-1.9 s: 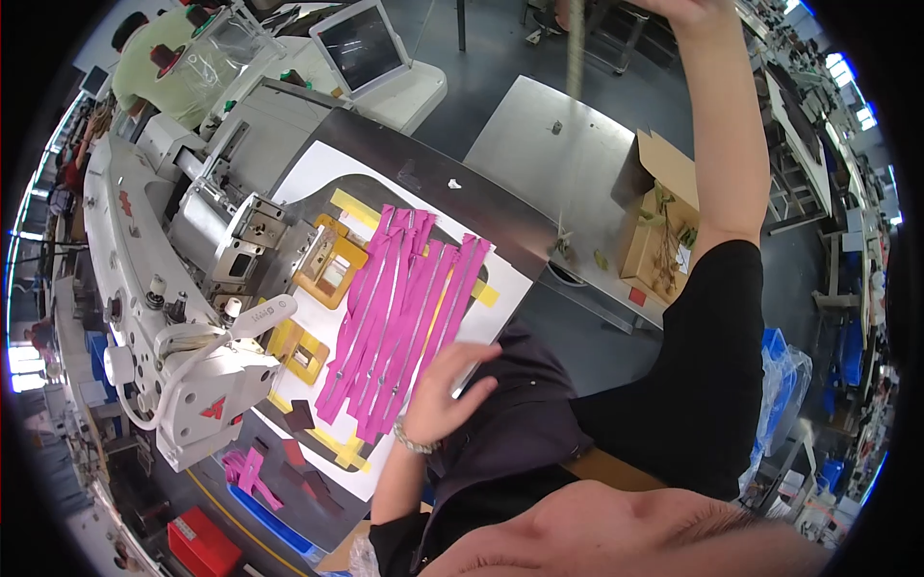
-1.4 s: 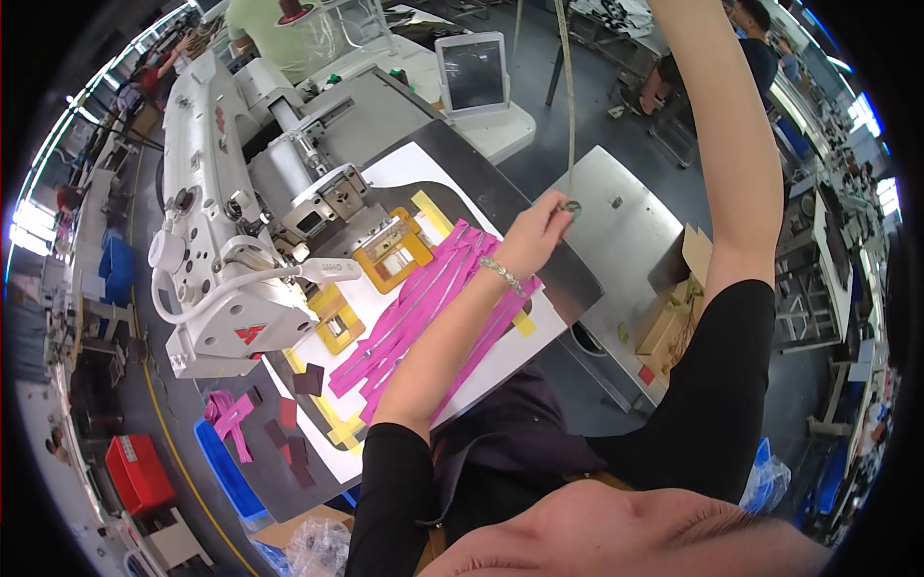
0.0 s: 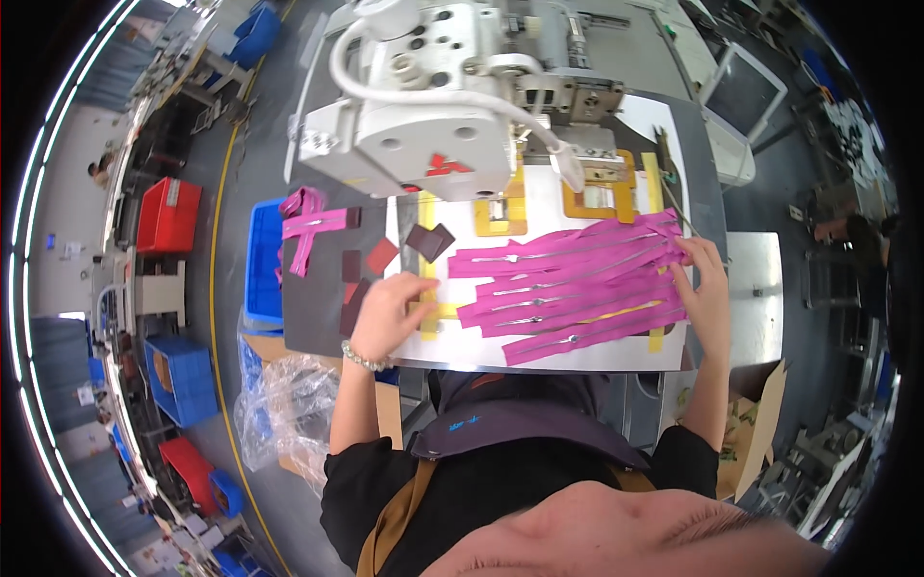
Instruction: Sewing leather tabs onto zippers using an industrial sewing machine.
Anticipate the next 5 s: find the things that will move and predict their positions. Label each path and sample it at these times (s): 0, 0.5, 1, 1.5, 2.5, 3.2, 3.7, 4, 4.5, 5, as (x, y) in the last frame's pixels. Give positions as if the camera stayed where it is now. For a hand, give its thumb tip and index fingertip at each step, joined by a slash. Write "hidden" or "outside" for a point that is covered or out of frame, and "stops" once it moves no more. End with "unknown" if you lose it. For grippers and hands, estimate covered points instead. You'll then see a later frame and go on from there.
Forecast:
dark brown leather tab: (361, 294) (361, 294) (369, 293) (361, 290) (513, 302) (507, 257) (509, 256) stops
left hand: (427, 305)/(429, 286) (363, 313)/(347, 294) (376, 303)/(365, 287) (375, 301)/(371, 288) (520, 325)/(516, 312) (505, 270)/(496, 265) (505, 265)/(496, 263) (506, 264)/(495, 263) (512, 264)/(511, 272) (514, 266)/(504, 279)
right hand: (677, 268)/(679, 240) (614, 283)/(612, 255) (589, 299)/(587, 272) (559, 313)/(555, 290) (532, 299)/(534, 299) (515, 270)/(523, 262) (517, 266)/(523, 264) (518, 267)/(523, 268) (523, 265)/(529, 269) (524, 267)/(531, 271)

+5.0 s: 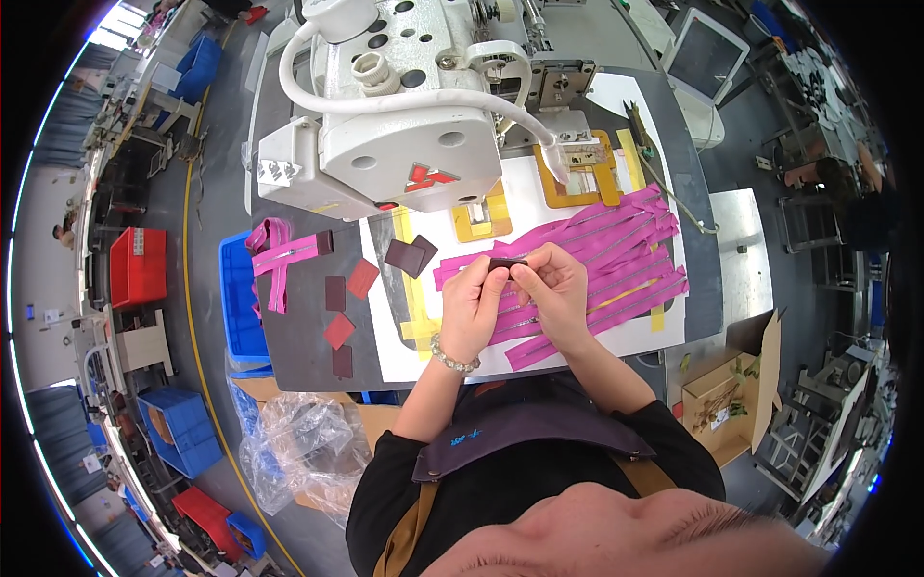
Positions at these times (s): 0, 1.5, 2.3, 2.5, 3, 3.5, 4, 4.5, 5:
dark brown leather tab: (507, 263) (478, 213) stops
pink zipper: (566, 228) (566, 228) (566, 228) (566, 228) (566, 228) (566, 228) (566, 228) (534, 251) (528, 250)
left hand: (505, 269)/(495, 283) (467, 244)/(472, 219) (470, 244)/(472, 222) (469, 246)/(472, 221) (470, 245)/(473, 221) (472, 248)/(472, 227) (498, 295)/(497, 269) (487, 282)/(480, 255) (490, 289)/(488, 284)
right hand: (516, 268)/(524, 271) (479, 209)/(491, 216) (498, 216)/(497, 207) (524, 233)/(498, 216) (521, 231)/(499, 221) (520, 234)/(493, 217) (515, 240)/(490, 216) (553, 247)/(539, 222) (547, 278)/(541, 256)

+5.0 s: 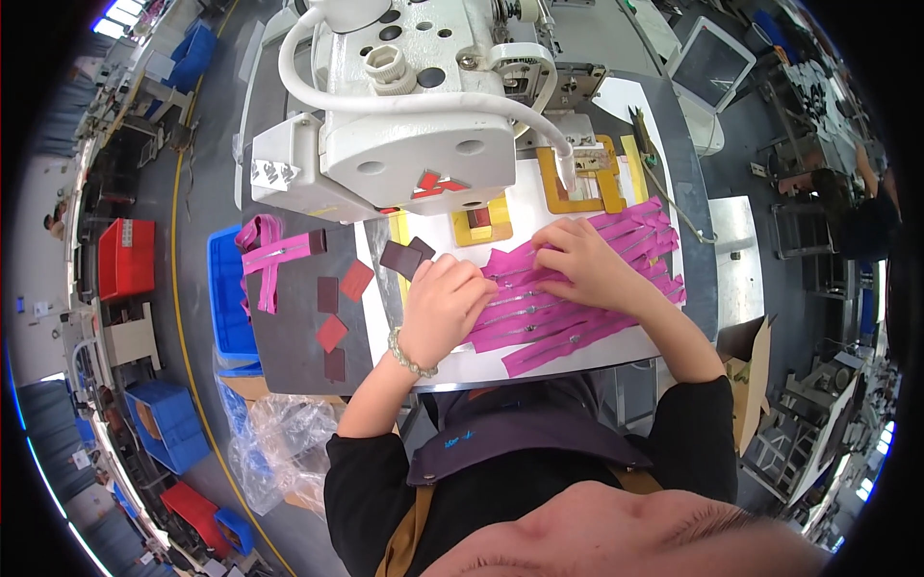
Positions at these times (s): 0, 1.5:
pink zipper: (531, 258) (558, 204)
left hand: (489, 295)/(487, 290) (533, 273)/(522, 220)
right hand: (545, 284)/(540, 262) (612, 200)/(618, 186)

